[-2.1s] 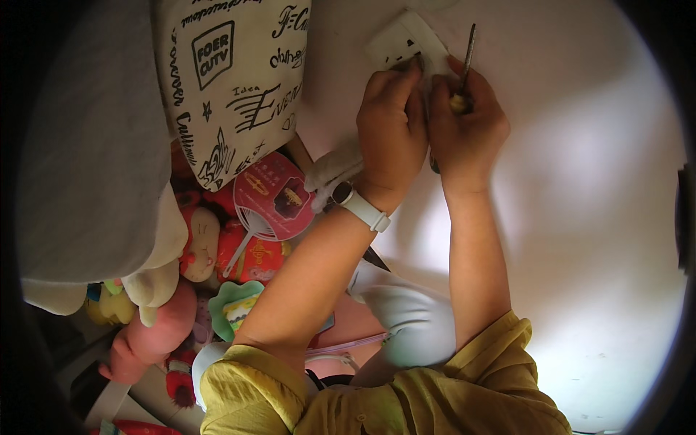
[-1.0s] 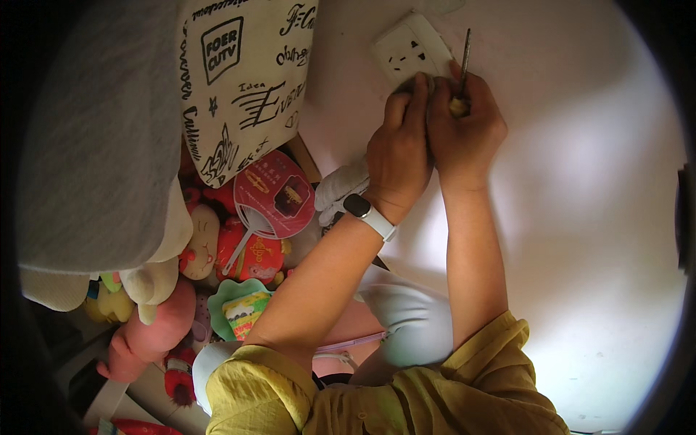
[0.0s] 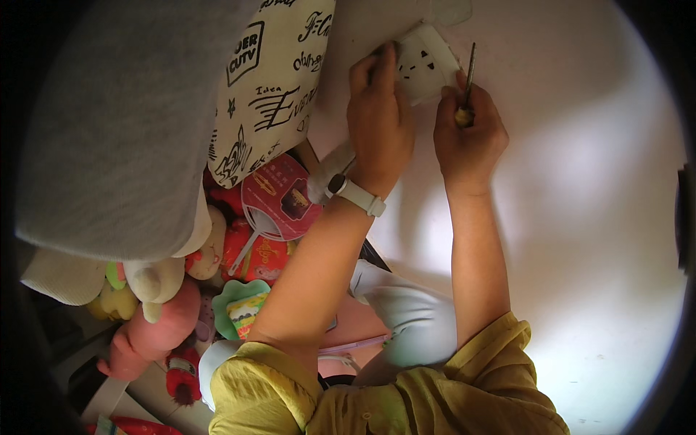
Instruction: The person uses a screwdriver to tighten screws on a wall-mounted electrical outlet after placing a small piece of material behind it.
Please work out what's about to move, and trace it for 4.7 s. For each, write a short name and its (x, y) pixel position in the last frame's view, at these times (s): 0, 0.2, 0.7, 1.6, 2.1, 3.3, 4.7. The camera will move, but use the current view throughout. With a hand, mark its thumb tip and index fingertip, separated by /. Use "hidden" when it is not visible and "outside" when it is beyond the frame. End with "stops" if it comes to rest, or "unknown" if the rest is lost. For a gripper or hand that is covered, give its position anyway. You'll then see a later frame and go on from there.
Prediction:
gray cleaning cloth: (335, 169) (329, 157) (329, 170) (335, 181) (337, 171) (341, 176) (325, 198)
left hand: (395, 80)/(392, 47) (409, 94)/(410, 58) (401, 88)/(410, 55) (411, 109)/(415, 76) (431, 120)/(438, 82) (434, 119)/(430, 77) (352, 125)/(344, 102)

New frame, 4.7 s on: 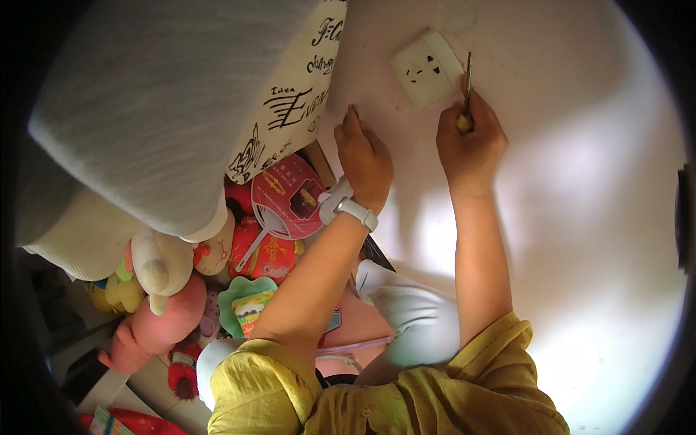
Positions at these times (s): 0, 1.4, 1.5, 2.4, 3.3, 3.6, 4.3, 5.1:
gray cleaning cloth: (335, 198) (335, 164) (341, 150) (331, 145) (329, 150) (320, 154) (313, 167) (336, 140)
left hand: (363, 128)/(355, 105) (389, 126)/(393, 86) (401, 89)/(409, 48) (420, 74)/(441, 38) (412, 87)/(426, 44) (372, 106)/(377, 66) (365, 95)/(365, 57) (402, 79)/(418, 28)

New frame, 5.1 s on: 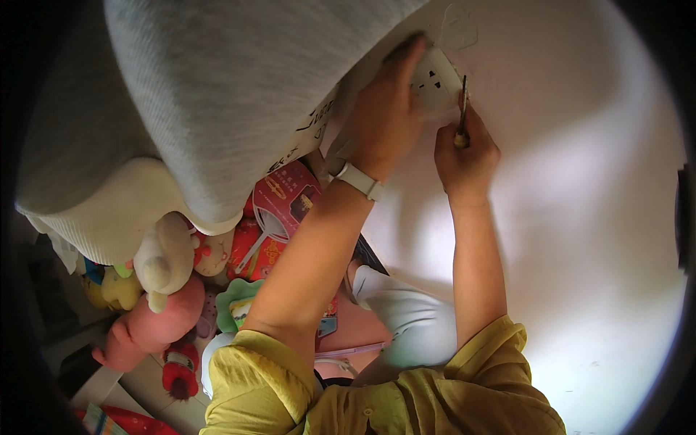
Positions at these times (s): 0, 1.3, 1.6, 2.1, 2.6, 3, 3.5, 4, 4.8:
green and yellow screwdriver: (461, 138) (466, 136) (464, 136) (462, 135) (460, 135) (462, 137) (465, 139) (446, 247) (402, 311)
gray cleaning cloth: (338, 147) (346, 152) (360, 166) (335, 154) (343, 145) (358, 158) (378, 184) (364, 171) (261, 383)
left hand: (403, 90)/(420, 43) (439, 116)/(463, 90) (423, 120)/(443, 95) (385, 109)/(385, 75) (406, 112)/(417, 73) (420, 132)/(440, 101) (430, 131)/(448, 106) (360, 145)/(363, 142) (215, 357)/(226, 353)
right hand: (456, 127)/(463, 96) (458, 126)/(464, 95) (457, 123)/(463, 95) (455, 124)/(461, 96) (454, 123)/(463, 96) (453, 123)/(465, 93) (455, 125)/(463, 94) (424, 234)/(430, 209) (385, 314)/(374, 305)

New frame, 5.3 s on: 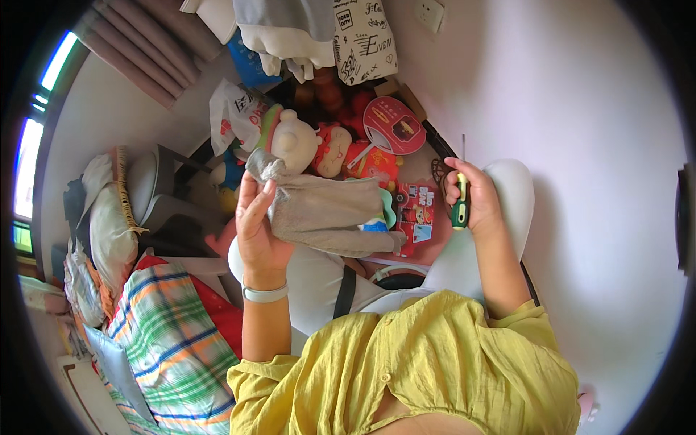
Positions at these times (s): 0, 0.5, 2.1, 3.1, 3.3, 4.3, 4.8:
gray cleaning cloth: (321, 212) (278, 244) (283, 207) (246, 330) (259, 366) outside outside
black and white rolling stool: (399, 281) (399, 281) hidden (249, 191) (205, 221) outside outside
left hand: (267, 185)/(267, 157) (224, 218)/(231, 207) (297, 168)/(299, 169) (228, 327)/(237, 326) (247, 378)/(255, 376) outside outside
right hand: (458, 160)/(446, 161) (447, 170)/(436, 177) (416, 302)/(412, 288) (279, 188)/(299, 162) (229, 211)/(243, 174) outside/(204, 425) outside

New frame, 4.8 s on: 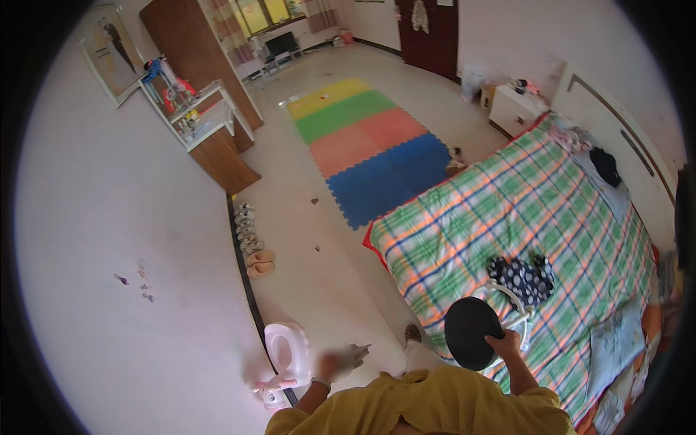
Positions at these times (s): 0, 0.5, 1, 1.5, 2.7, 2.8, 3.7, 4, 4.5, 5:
gray cleaning cloth: (350, 357) (315, 310) (290, 272) (291, 205) (318, 93) (318, 91) (329, 67) (331, 66) (330, 59) (336, 44)
black and white rolling stool: (482, 330) (375, 235) (359, 167) (353, 131) (371, 68) (369, 67) (373, 49) (372, 42) (375, 44) (365, 33)
left hand: (338, 352)/(334, 358) (297, 348)/(301, 357) (281, 269)/(280, 276) (277, 199)/(277, 206) (309, 89)/(309, 94) (311, 86)/(310, 91) (324, 64)/(323, 67) (326, 65)/(324, 67) (324, 58)/(322, 59) (336, 43)/(336, 45)
right hand: (485, 339)/(496, 337) (388, 243)/(400, 241) (373, 184)/(388, 184) (363, 146)/(374, 148) (379, 80)/(385, 81) (380, 77)/(385, 78) (381, 57)/(384, 59) (378, 50)/(381, 51) (379, 50)/(383, 50) (369, 38)/(372, 40)

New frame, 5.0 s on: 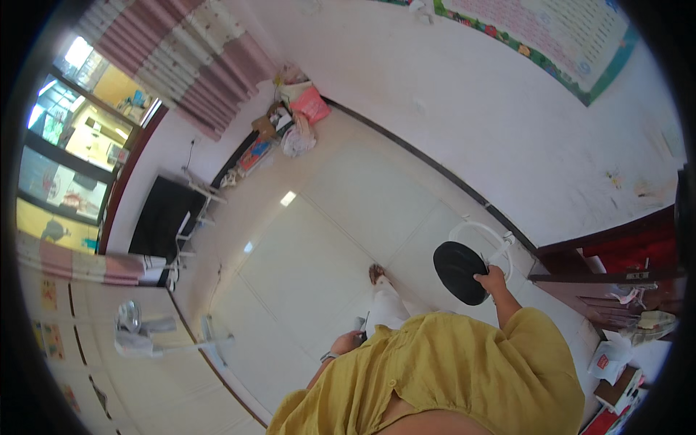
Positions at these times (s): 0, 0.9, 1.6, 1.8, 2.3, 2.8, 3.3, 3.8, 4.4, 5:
green and yellow screwdriver: hidden hidden hidden hidden hidden hidden (411, 176) (425, 142) (428, 138) (425, 136)
gray cleaning cloth: (358, 327) (317, 219) (326, 146) (351, 144) (362, 146) (384, 123) (380, 147) (394, 140) (409, 131) (408, 132)
black and white rolling stool: (468, 268) (419, 198) (376, 198) (367, 216) (362, 239) (374, 214) stops
left hand: (364, 342)/(360, 331) (322, 226)/(316, 234) (331, 142)/(332, 143) (337, 146)/(334, 149) (366, 131)/(367, 127) (383, 113)/(385, 110) (390, 124)/(393, 120) (401, 117)/(403, 117) (414, 110)/(414, 110) (412, 114)/(413, 115)
right hand: (476, 281)/(485, 276) (422, 212)/(432, 212) (381, 211)/(391, 212) (373, 225)/(383, 226) (371, 243)/(375, 248) (379, 227)/(384, 225) (407, 169)/(406, 169) (429, 132)/(426, 132) stops

